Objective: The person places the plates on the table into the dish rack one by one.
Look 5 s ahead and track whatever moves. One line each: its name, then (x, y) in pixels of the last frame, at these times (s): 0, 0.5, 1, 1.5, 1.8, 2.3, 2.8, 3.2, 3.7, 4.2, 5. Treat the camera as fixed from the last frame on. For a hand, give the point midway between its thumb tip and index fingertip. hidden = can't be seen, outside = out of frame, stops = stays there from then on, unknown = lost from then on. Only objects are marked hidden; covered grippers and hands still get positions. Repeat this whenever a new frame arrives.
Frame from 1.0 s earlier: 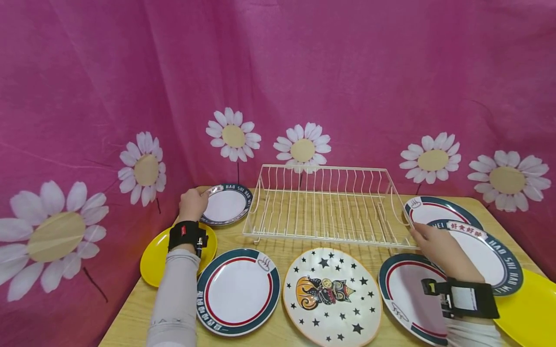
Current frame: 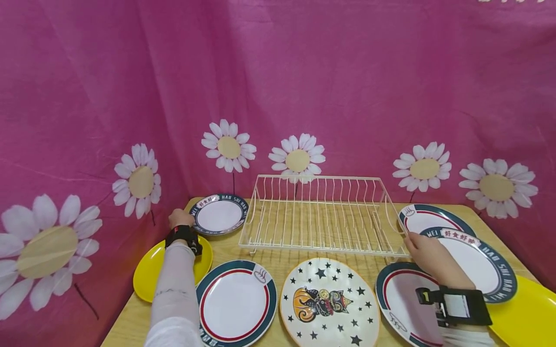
small white plate with lettered blue rim: (218, 215) (207, 208) (201, 195) (209, 181) (220, 178) (239, 187) (249, 192) (253, 190) (255, 192) (260, 201) (262, 206)
left hand: (194, 217) (186, 200) (179, 183) (186, 167) (196, 164) (216, 170) (230, 171) (241, 166) (253, 163) (261, 171) (263, 179)

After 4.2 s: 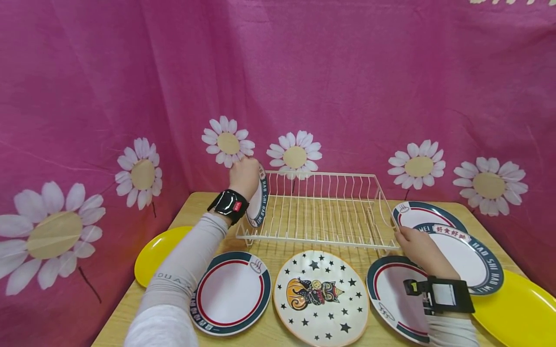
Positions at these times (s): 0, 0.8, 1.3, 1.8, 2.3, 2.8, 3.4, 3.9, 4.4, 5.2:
left hand: (259, 167) (260, 174) (265, 177) (274, 183) (276, 185) (273, 183) (243, 187) (202, 211) (169, 246) (149, 272)

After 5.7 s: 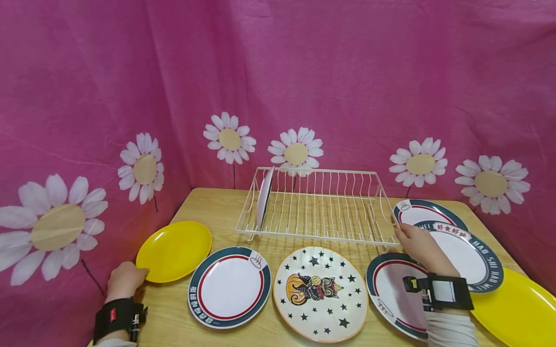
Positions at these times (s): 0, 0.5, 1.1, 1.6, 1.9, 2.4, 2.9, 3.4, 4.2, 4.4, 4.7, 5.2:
small round yellow plate: (174, 252) (175, 246) (181, 234) (179, 208) (186, 188) (211, 158) (254, 144) (280, 164) (279, 187) (279, 190) (278, 193) (280, 195)
left hand: (153, 270) (151, 260) (160, 236) (162, 201) (167, 176) (190, 146) (234, 129) (273, 144) (286, 164) (287, 166) (286, 168) (291, 174)

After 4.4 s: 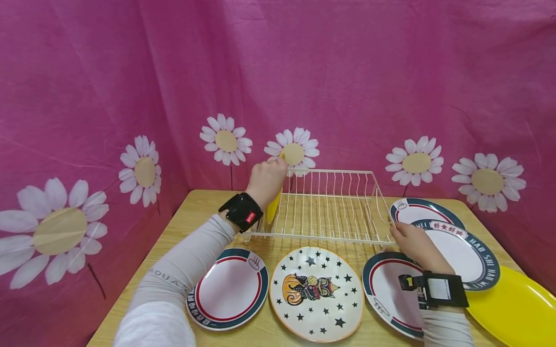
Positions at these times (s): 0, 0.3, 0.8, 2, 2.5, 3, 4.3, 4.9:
small round yellow plate: (275, 191) (274, 193) (277, 195) (278, 197) (272, 203) stops
left hand: (283, 166) (282, 169) (287, 175) (288, 189) (285, 190) (271, 196) (219, 247) (215, 260)

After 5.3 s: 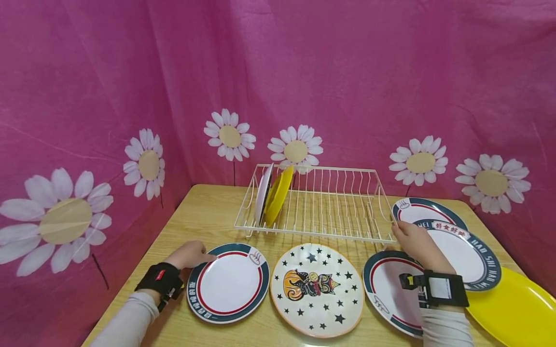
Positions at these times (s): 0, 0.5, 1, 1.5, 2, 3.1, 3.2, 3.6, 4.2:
white plate with teal rim and red ring: (228, 282) (227, 281) (228, 280) (226, 276) (234, 263) (299, 184) (301, 180) (307, 177) (300, 185)
left hand: (217, 256) (214, 254) (216, 248) (218, 241) (227, 228) (283, 155) (287, 151) (302, 149) (312, 159)

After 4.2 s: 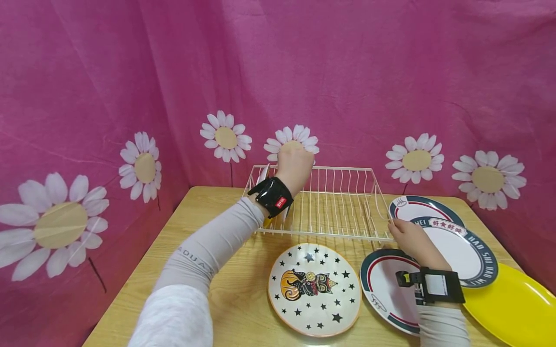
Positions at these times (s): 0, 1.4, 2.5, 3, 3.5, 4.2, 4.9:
white plate with teal rim and red ring: (295, 185) (292, 193) stops
left hand: (307, 159) (301, 176) (295, 189) (291, 200) (280, 213) (270, 249) (278, 278)

